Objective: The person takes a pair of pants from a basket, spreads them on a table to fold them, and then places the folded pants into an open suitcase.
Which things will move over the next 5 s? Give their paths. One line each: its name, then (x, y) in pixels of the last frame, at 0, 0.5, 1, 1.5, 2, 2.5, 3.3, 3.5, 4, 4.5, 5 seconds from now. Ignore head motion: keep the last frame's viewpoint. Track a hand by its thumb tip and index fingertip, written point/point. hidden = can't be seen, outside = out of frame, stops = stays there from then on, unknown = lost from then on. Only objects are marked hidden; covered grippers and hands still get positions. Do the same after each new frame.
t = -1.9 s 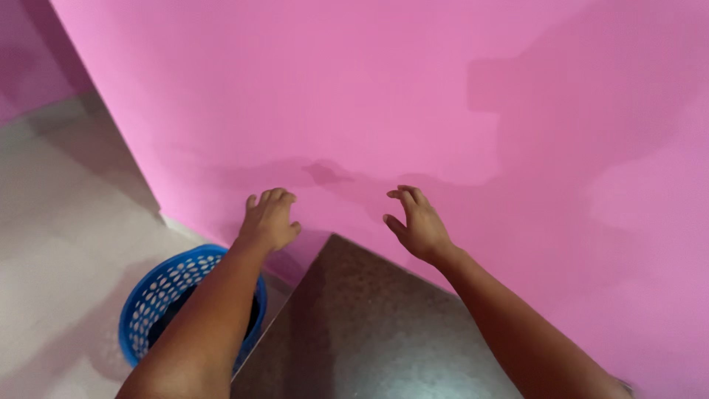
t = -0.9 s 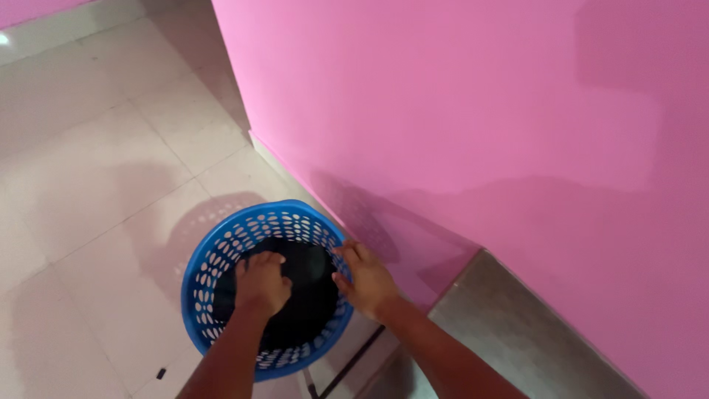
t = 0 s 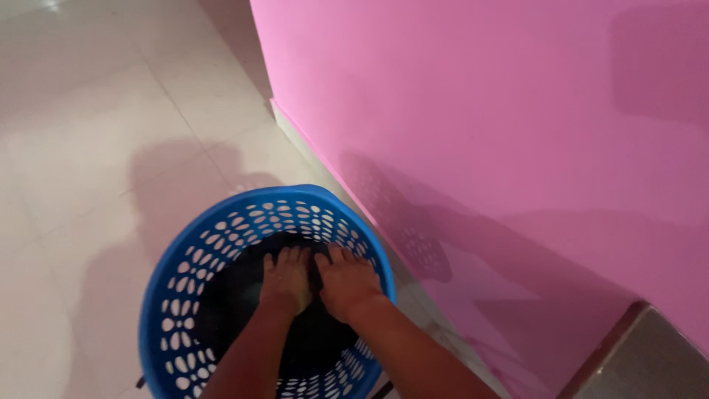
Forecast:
dark green pants: (253, 301) (249, 281) (293, 303) outside hidden hidden hidden hidden hidden hidden outside
left hand: (310, 286)/(305, 249) (296, 278)/(293, 257) (306, 248)/(307, 231) (352, 264)/(356, 247) outside unknown
right hand: (323, 292)/(319, 255) (315, 269)/(317, 240) (325, 252)/(333, 233) (376, 274)/(382, 253) outside unknown

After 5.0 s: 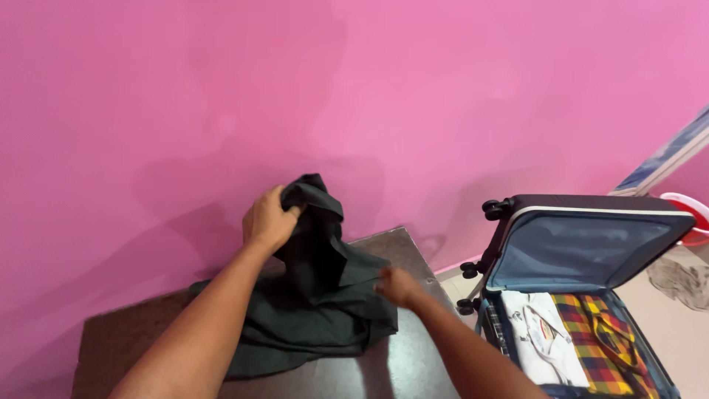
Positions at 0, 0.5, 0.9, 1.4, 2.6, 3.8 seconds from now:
dark green pants: (316, 301) (314, 285) (310, 272) (318, 270) (290, 269) (286, 261)
left hand: (301, 206)/(286, 189) (312, 207)/(296, 203) (281, 199)/(266, 198) (236, 249)/(214, 253) (213, 327)/(190, 299) (259, 322)/(253, 298)
right hand: (374, 288)/(382, 274) (348, 298)/(355, 274) (365, 296)/(360, 293) (336, 307)/(348, 282) (387, 291)/(391, 254) (367, 314)/(365, 295)

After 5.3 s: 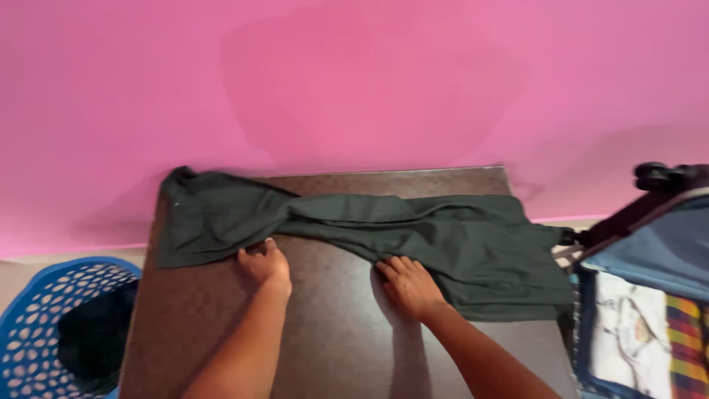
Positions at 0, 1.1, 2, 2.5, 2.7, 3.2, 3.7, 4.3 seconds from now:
dark green pants: (371, 225) (359, 240) (370, 230) (369, 245) (377, 242) (385, 239) (372, 225) (348, 236)
left hand: (270, 239)/(249, 244) (233, 207)/(206, 196) (281, 236)/(272, 235) (247, 226)/(250, 229) (245, 232)/(244, 238) (223, 236)/(220, 244) (210, 216)/(191, 231) (179, 270)/(169, 270)
right hand: (386, 285)/(380, 263) (339, 282)/(335, 264) (329, 267)/(330, 236) (325, 269)/(324, 261) (328, 260)/(335, 257) (344, 243)/(347, 237) (321, 252)/(333, 237) (330, 292)/(334, 287)

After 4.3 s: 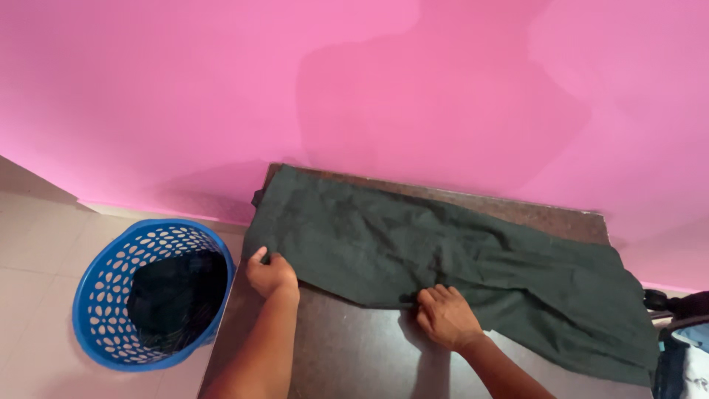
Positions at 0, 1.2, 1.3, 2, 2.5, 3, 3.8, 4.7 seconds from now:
dark green pants: (449, 257) (402, 275) (398, 275) (439, 231) (424, 258) (430, 254) (429, 260) (430, 245)
left hand: (275, 252)/(264, 250) (461, 314)/(455, 298) (484, 348)/(477, 322) (451, 185)/(442, 183) (469, 313)/(449, 312) (478, 339)/(488, 291) (347, 271)/(341, 267) (318, 240)/(314, 233)
right hand: (422, 310)/(426, 306) (583, 336)/(609, 337) (607, 354)/(639, 373) (626, 261)/(645, 255) (628, 348)/(651, 355) (600, 360)/(650, 375) (500, 329)/(502, 322) (487, 303)/(500, 305)

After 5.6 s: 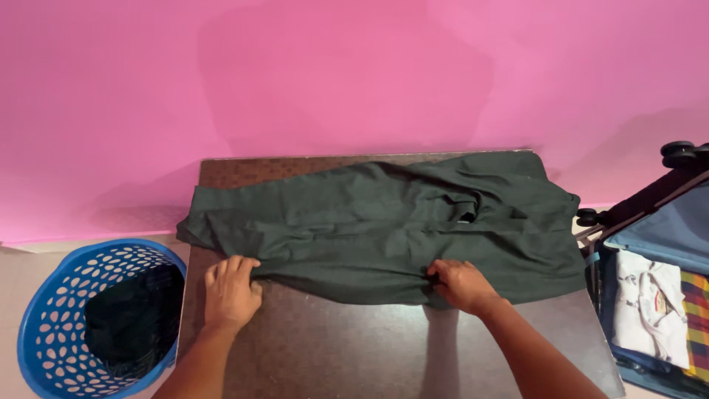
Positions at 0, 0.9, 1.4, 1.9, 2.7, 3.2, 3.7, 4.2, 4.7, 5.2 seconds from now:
dark green pants: (388, 231) (387, 228) (373, 226) (365, 218) (357, 240) (358, 237) (351, 235) (358, 244) (365, 245) (369, 239)
left hand: (252, 282)/(257, 264) (221, 255)/(208, 254) (187, 277)/(194, 267) (150, 292)/(160, 291) (233, 299)/(214, 285) (195, 273)/(197, 270) (237, 291)/(204, 280) (259, 301)/(229, 281) (286, 281)/(267, 254) (309, 266)/(288, 237)
right hand: (439, 286)/(433, 271) (352, 277)/(347, 267) (257, 244)/(253, 235) (235, 228)/(231, 224) (272, 347)/(265, 332) (270, 276)/(265, 270) (275, 337)/(266, 312) (277, 345)/(271, 305) (381, 282)/(397, 252) (373, 279)/(379, 248)

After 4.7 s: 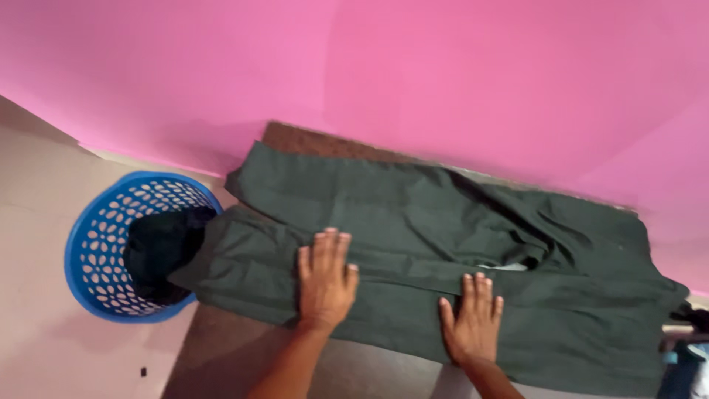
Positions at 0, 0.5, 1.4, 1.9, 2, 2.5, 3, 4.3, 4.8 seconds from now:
dark green pants: (443, 257) (448, 252) (448, 257) (457, 256) (457, 255) (460, 255) (454, 254) (446, 262) (455, 269)
left hand: (353, 265)/(342, 233) (377, 258)/(366, 221) (462, 319)/(459, 287) (459, 337)/(452, 331) (460, 338)/(452, 334) (430, 340)/(423, 329) (440, 317)/(439, 309) (534, 377)/(524, 355) (535, 370)/(527, 355)
right hand: (444, 299)/(470, 274) (441, 296)/(456, 266) (524, 342)/(541, 313) (501, 355)/(508, 339) (494, 365)/(496, 342) (522, 340)/(518, 326) (526, 345)/(526, 333) (640, 354)/(655, 366) (649, 377)/(678, 364)

